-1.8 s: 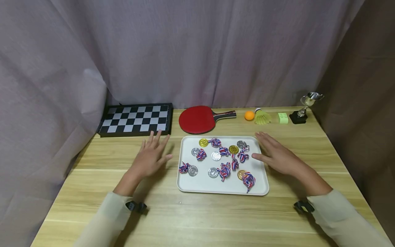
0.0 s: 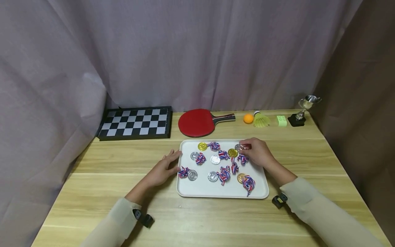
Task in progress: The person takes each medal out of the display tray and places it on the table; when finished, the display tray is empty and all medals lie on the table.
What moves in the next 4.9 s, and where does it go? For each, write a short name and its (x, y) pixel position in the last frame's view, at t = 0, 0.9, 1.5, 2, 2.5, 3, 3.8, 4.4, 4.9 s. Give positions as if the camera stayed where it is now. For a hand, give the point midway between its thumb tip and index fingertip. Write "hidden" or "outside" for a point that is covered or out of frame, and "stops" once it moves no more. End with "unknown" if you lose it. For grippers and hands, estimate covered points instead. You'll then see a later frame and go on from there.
silver medal with striped ribbon: (239, 148) (246, 146) (271, 141) (266, 142) stops
right hand: (245, 147) (252, 142) (275, 137) (271, 139) (274, 135) (262, 150) (246, 175) (248, 177) (252, 171)

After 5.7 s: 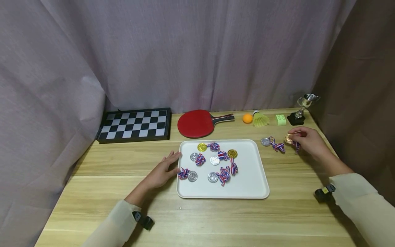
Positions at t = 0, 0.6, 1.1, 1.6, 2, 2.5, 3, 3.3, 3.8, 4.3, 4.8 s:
gold medal with striped ribbon: (233, 154) (233, 154) (233, 154) (233, 154) (233, 154) (233, 154) (233, 154) (234, 154) (240, 150) (271, 142) (312, 135)
right hand: (293, 134) (290, 134) (290, 133) (277, 140) (259, 150) (240, 152) (237, 154) (238, 154) (245, 148) (273, 138) (312, 132)

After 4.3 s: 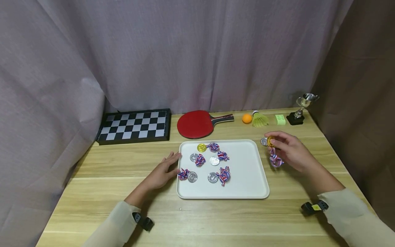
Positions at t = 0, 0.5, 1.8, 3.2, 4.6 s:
gold medal with striped ribbon: (270, 142) (311, 134) (305, 140) stops
right hand: (272, 138) (311, 132) (309, 131) (230, 165) (222, 172)

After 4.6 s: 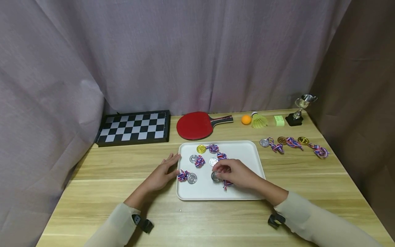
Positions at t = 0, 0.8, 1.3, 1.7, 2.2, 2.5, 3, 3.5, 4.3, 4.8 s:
silver medal with striped ribbon: (217, 176) (265, 158) (270, 158) stops
right hand: (221, 173) (269, 153) (275, 154) (272, 157) (275, 155) (274, 153) (250, 156) (227, 160) (221, 164) (224, 164)

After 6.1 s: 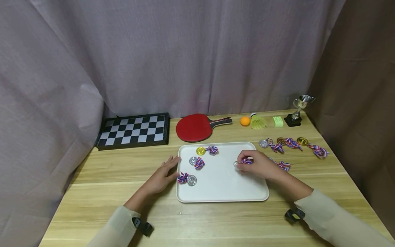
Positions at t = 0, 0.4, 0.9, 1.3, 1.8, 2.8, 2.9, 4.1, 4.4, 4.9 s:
silver medal with striped ribbon: (239, 165) (269, 161) (292, 159) (291, 160) (294, 160) hidden hidden (295, 160) stops
right hand: (244, 165) (273, 158) (297, 156) (296, 159) (299, 157) (278, 153) (274, 153) (203, 179) (196, 180) (198, 184)

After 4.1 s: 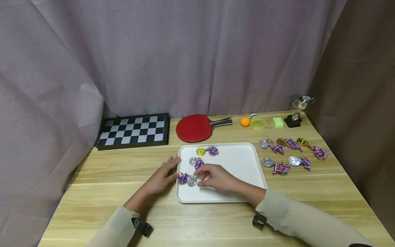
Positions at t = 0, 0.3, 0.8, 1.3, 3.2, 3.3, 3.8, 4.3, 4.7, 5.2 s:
silver medal with striped ribbon: (191, 181) (191, 181) (192, 185) (200, 187) (321, 167) (323, 168) (322, 169) (321, 169) (321, 169) hidden
right hand: (203, 179) (196, 181) (198, 184) (206, 185) (327, 164) (330, 165) (333, 167) (332, 168) (323, 165) (297, 157)

